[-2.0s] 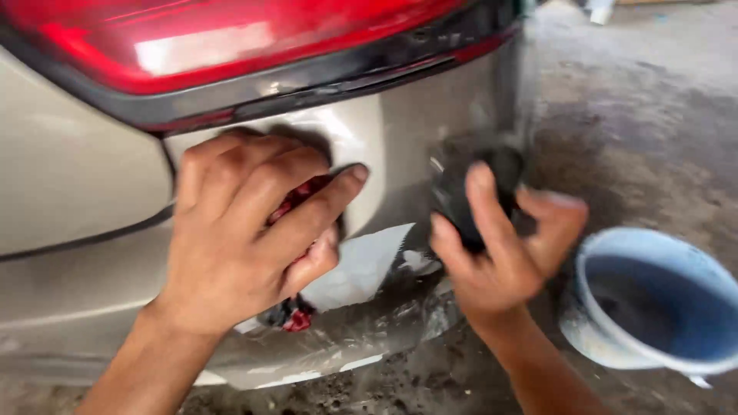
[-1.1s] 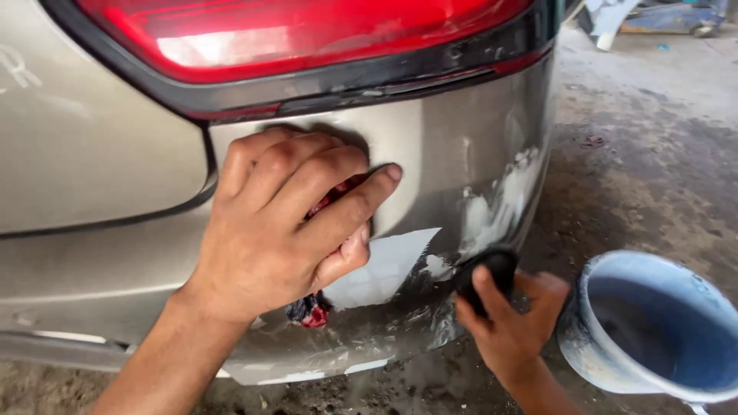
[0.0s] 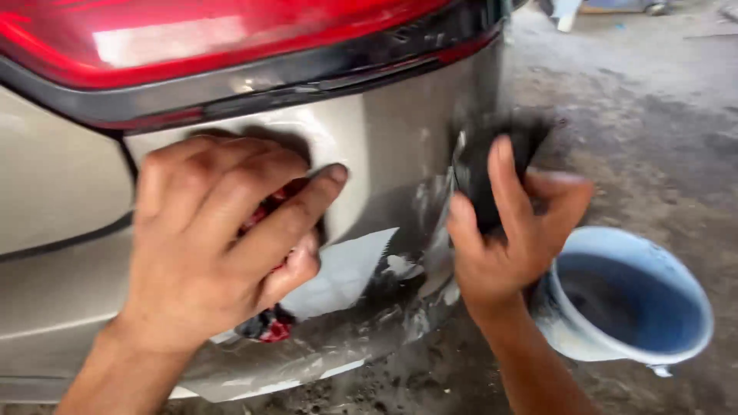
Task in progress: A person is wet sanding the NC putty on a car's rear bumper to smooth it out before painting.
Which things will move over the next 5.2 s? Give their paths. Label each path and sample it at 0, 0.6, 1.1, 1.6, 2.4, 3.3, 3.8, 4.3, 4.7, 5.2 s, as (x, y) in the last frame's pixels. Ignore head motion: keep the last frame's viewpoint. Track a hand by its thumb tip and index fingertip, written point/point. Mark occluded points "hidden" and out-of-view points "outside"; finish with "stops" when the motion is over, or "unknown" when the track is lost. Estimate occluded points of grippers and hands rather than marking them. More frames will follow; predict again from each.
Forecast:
black sandpaper-wrapped sanding block: (494, 175) (480, 229) (474, 230) (462, 251) (493, 190) (470, 225) (492, 357) (492, 407) outside outside
red and black wet rag: (273, 254) (277, 249) (257, 251) (269, 250) (272, 249) (272, 248) hidden hidden hidden (390, 264)
left hand: (317, 212)/(334, 177) (311, 204)/(339, 179) (295, 207)/(330, 170) (300, 202)/(336, 173) (307, 202)/(337, 169) (307, 205)/(333, 175) (397, 192)/(456, 182) (420, 303)/(446, 298) (426, 281)/(469, 247) (430, 278)/(465, 231)
right hand: (468, 181)/(503, 148) (464, 233)/(490, 203) (460, 238)/(493, 207) (440, 260)/(466, 232) (472, 205)/(506, 170) (462, 228)/(481, 198) (481, 372)/(478, 329) outside/(471, 379) outside/(465, 393) outside

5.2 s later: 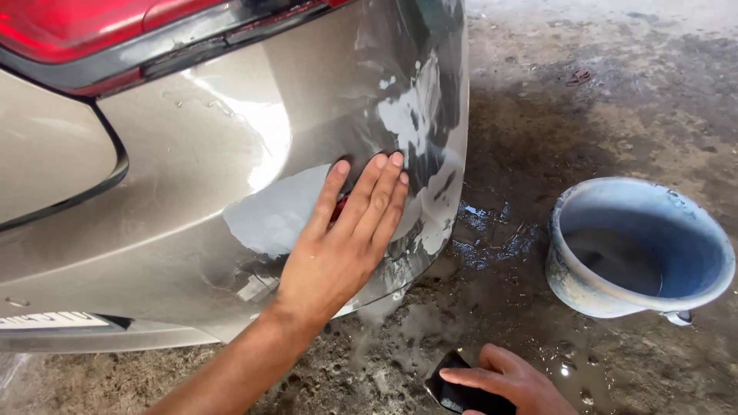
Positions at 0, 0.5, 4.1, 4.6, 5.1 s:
black sandpaper-wrapped sanding block: (467, 390) (456, 399) hidden hidden (418, 310)
red and black wet rag: (340, 210) (337, 229) hidden (322, 320) (361, 315)
left hand: (380, 221)/(407, 175) (369, 246)/(397, 206) outside (350, 350)/(356, 352) (352, 328)/(352, 327)
right hand: (463, 407)/(444, 363) outside/(432, 374) unknown

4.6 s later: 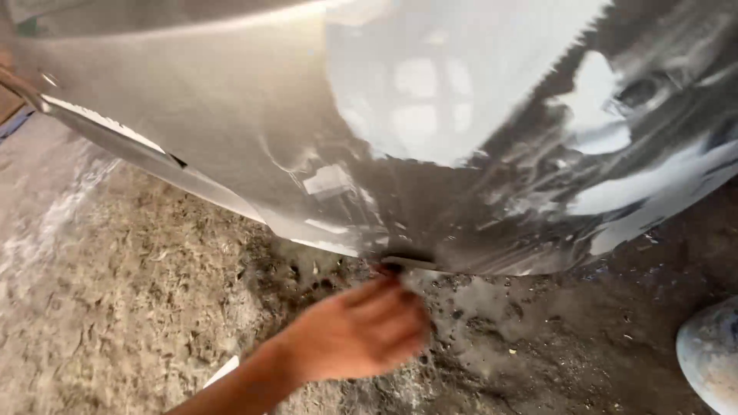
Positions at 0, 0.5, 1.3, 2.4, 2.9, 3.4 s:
black sandpaper-wrapped sanding block: hidden (560, 359) (507, 287) (435, 286) (398, 298) (411, 286)
red and black wet rag: (390, 273) (450, 301) (437, 204) (338, 220) (313, 209) (301, 175)
left hand: (410, 324)/(418, 334) (429, 310)/(429, 309) (353, 228)/(409, 253) (270, 243)/(324, 243) (244, 235)/(301, 218) (244, 156)/(283, 177)

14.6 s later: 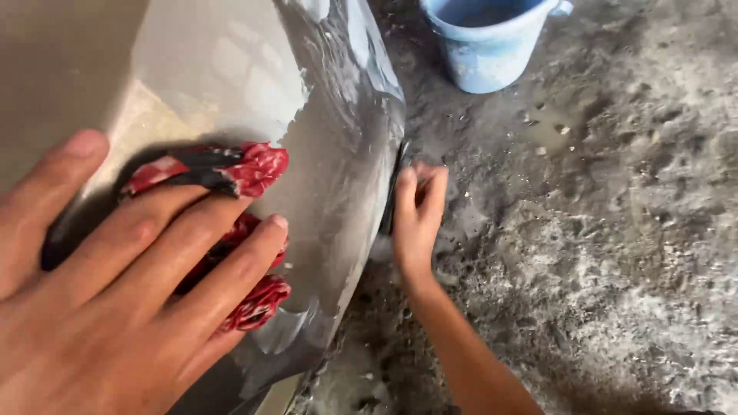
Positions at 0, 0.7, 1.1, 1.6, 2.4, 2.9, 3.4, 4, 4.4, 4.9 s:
black sandpaper-wrapped sanding block: (398, 190) (378, 251) (354, 307) (377, 238) (419, 275) (485, 302) (524, 329) (515, 342) (516, 329) (503, 350)
red and black wet rag: hidden (221, 217) (217, 223) (220, 214) (223, 219) (408, 156) (362, 269) (390, 252) (405, 244) (363, 363)
right hand: (407, 189)/(407, 195) (380, 243)/(384, 243) (355, 283)/(369, 280) (374, 232)/(383, 232) (418, 257)/(414, 256) (480, 273)/(471, 278) (526, 302)/(508, 310) (514, 312)/(496, 319) (516, 300)/(500, 307) (499, 319)/(489, 332)

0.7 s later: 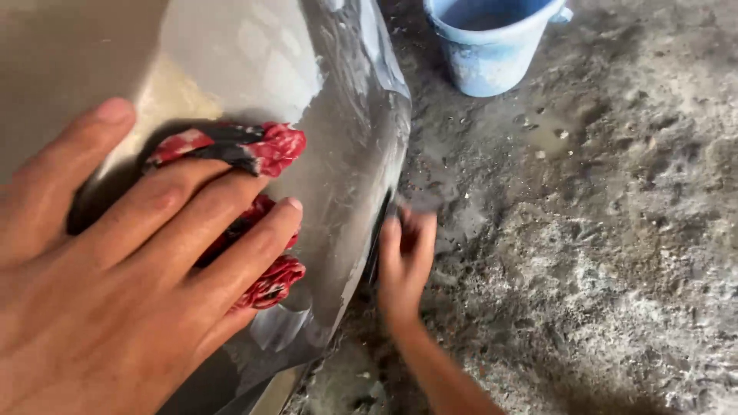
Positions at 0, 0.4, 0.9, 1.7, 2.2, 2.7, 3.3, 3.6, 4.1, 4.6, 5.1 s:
black sandpaper-wrapped sanding block: (384, 242) (361, 294) (384, 228) (422, 269) (486, 297) (524, 324) (515, 336) (516, 323) (503, 344) (430, 261) (387, 230)
red and black wet rag: (244, 196) (241, 202) (243, 194) (247, 198) (414, 151) (367, 261) (395, 245) (409, 238) (367, 354) outside hidden
left hand: (252, 309)/(280, 191) (256, 312)/(281, 199) (268, 305)/(292, 206) (257, 291)/(278, 206) (410, 212)/(412, 186) (340, 328)/(377, 287) outside/(324, 412) (400, 308)/(408, 272) (322, 389)/(315, 398) outside (408, 404)/outside
right hand: (386, 234)/(390, 234) (363, 270)/(376, 268) (382, 222)/(390, 223) (422, 251)/(417, 251) (482, 269)/(472, 274) (526, 298)/(508, 305) (514, 307)/(496, 314) (517, 296)/(501, 303) (499, 313)/(489, 327) (441, 239)/(432, 249) (407, 197)/(405, 194)

